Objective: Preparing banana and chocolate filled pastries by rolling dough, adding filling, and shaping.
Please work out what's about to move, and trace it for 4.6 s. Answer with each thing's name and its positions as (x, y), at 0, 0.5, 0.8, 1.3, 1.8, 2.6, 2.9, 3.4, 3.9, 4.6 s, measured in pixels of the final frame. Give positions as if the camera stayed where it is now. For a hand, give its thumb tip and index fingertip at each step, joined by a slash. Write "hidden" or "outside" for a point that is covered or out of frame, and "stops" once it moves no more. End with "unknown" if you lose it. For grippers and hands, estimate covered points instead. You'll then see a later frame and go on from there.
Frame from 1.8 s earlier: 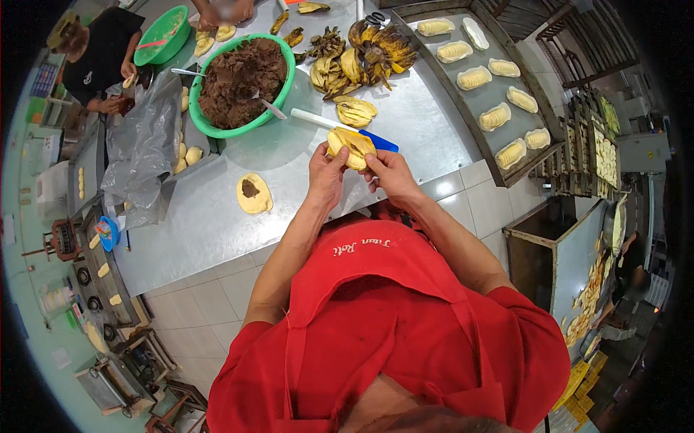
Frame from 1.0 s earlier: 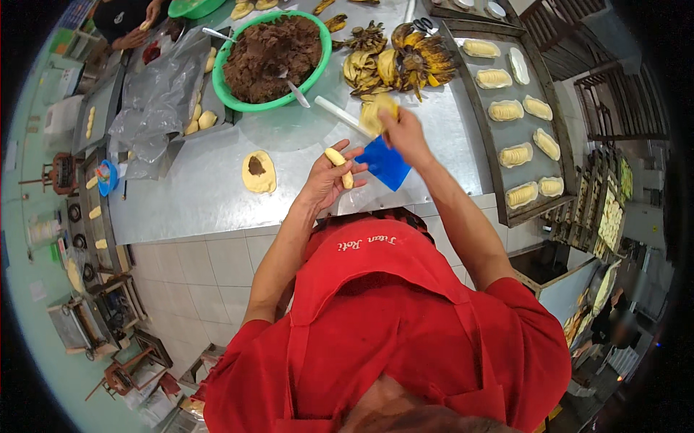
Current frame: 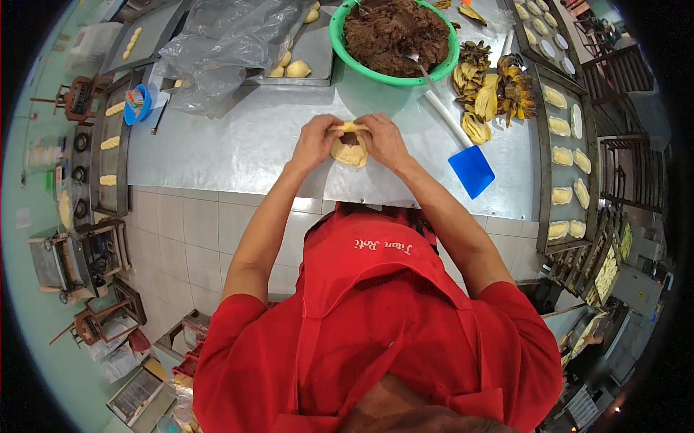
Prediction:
white rolling pin: (448, 118) (448, 118) (448, 118) (441, 112) (388, 159) (367, 181) (381, 157) (429, 128) stops
blue plastic dough scraper: (472, 171) (472, 171) (472, 171) (472, 171) (472, 171) (472, 171) (472, 171) (460, 165) (354, 171) (348, 164)
left hand: (341, 132)/(339, 123) (346, 136)/(347, 123) (342, 139)/(343, 128) (345, 173)/(348, 153) (339, 180)/(338, 153) (335, 187)/(321, 157) (351, 198)/(344, 166) (369, 189)/(366, 159) (327, 193)/(336, 171) (328, 197)/(338, 176)
right hand: (359, 133)/(359, 124) (362, 136)/(356, 122) (362, 142)/(356, 130) (441, 132)/(445, 117) (398, 167)/(380, 154) (376, 189)/(374, 173) (403, 181)/(406, 167) (456, 177)/(487, 160) (353, 178)/(371, 167) (351, 175)/(365, 165)

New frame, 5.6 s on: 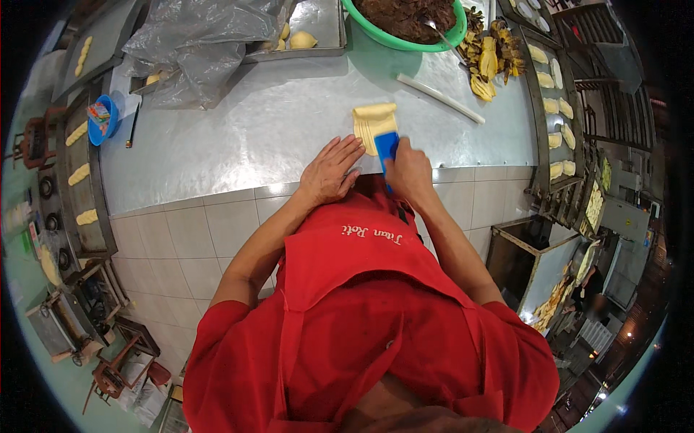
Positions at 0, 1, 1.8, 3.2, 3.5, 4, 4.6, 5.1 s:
pastry dough with chocolate filling: (373, 126) (373, 126) (373, 126) (376, 129) (375, 135) (378, 144) (380, 159) (417, 154)
blue plastic dough scraper: (387, 152) (396, 161) (402, 137) (441, 124) stops
left hand: (357, 172)/(363, 149) (355, 172)/(363, 148) (356, 171)/(363, 147) (371, 153)/(373, 126) (370, 168)/(372, 142) (370, 173)/(374, 147) (366, 163)/(367, 144) (398, 147)/(398, 138)
right hand: (391, 164)/(401, 153) (402, 169)/(410, 159) (408, 150)/(415, 141) (393, 144)/(386, 123) (393, 157)/(384, 140) (393, 162)/(386, 144) (390, 160)/(390, 145) (434, 160)/(430, 149)

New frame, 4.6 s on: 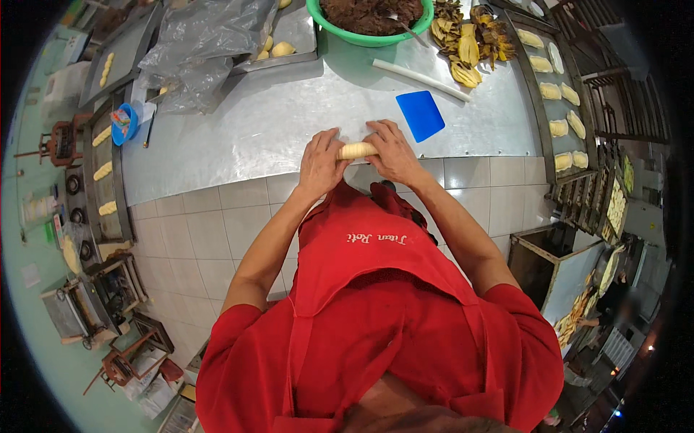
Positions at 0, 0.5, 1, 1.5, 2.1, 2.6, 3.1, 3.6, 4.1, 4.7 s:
pastry dough with chocolate filling: (357, 150) (391, 146) (525, 122) (557, 66) (536, 69) (535, 62) (529, 62) (519, 47) stops
white oval paper liner: (555, 57) (555, 57) (555, 57) (555, 57) (555, 57) (544, 62) (534, 60) (519, 48) stops
small dab of chocolate filling: hidden hidden hidden hidden hidden hidden hidden hidden outside (469, 37)
left hand: (346, 156)/(344, 137) (372, 138)/(377, 130) (444, 122)/(446, 109) (477, 132)/(481, 117) (472, 136)/(474, 122) (473, 134)/(475, 120) (475, 134)/(476, 120) (483, 133)/(484, 118) (402, 146)/(400, 129) (400, 124)/(400, 108)
right hand: (370, 153)/(367, 137) (411, 148)/(410, 139) (547, 125)/(548, 121) (569, 57)/(570, 53) (549, 50)/(551, 48) (543, 56)/(558, 61) (551, 64)/(545, 50) (472, 26)/(468, 23) outside (481, 36)/(471, 35)

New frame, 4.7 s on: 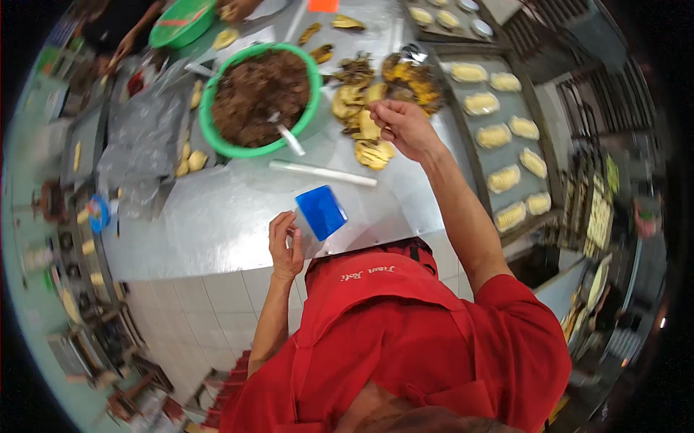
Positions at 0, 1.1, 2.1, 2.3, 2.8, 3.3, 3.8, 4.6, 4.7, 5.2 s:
large metal baking tray of oblong pastries: (503, 135) (503, 135) (502, 168) (509, 188) (561, 184) (574, 151) (579, 121) (564, 92) (561, 91) (561, 84)
small dab of chocolate filling: (370, 106) (487, 135) (475, 136) stops
left hand: (297, 229)/(294, 214) (410, 203)/(416, 187) (452, 137)/(454, 142) (456, 164)/(457, 163) (531, 177)/(528, 170) (554, 142)/(549, 136) (567, 118)/(565, 116) (566, 103)/(562, 100) stops
right hand: (375, 108)/(364, 109) (489, 151)/(488, 136) (502, 269)/(500, 262) (508, 289)/(504, 284) (562, 272)/(559, 267) (584, 228)/(581, 225) (598, 183)/(594, 182) (590, 136)/(588, 139) (587, 134)/(586, 135) (586, 116)/(584, 115)

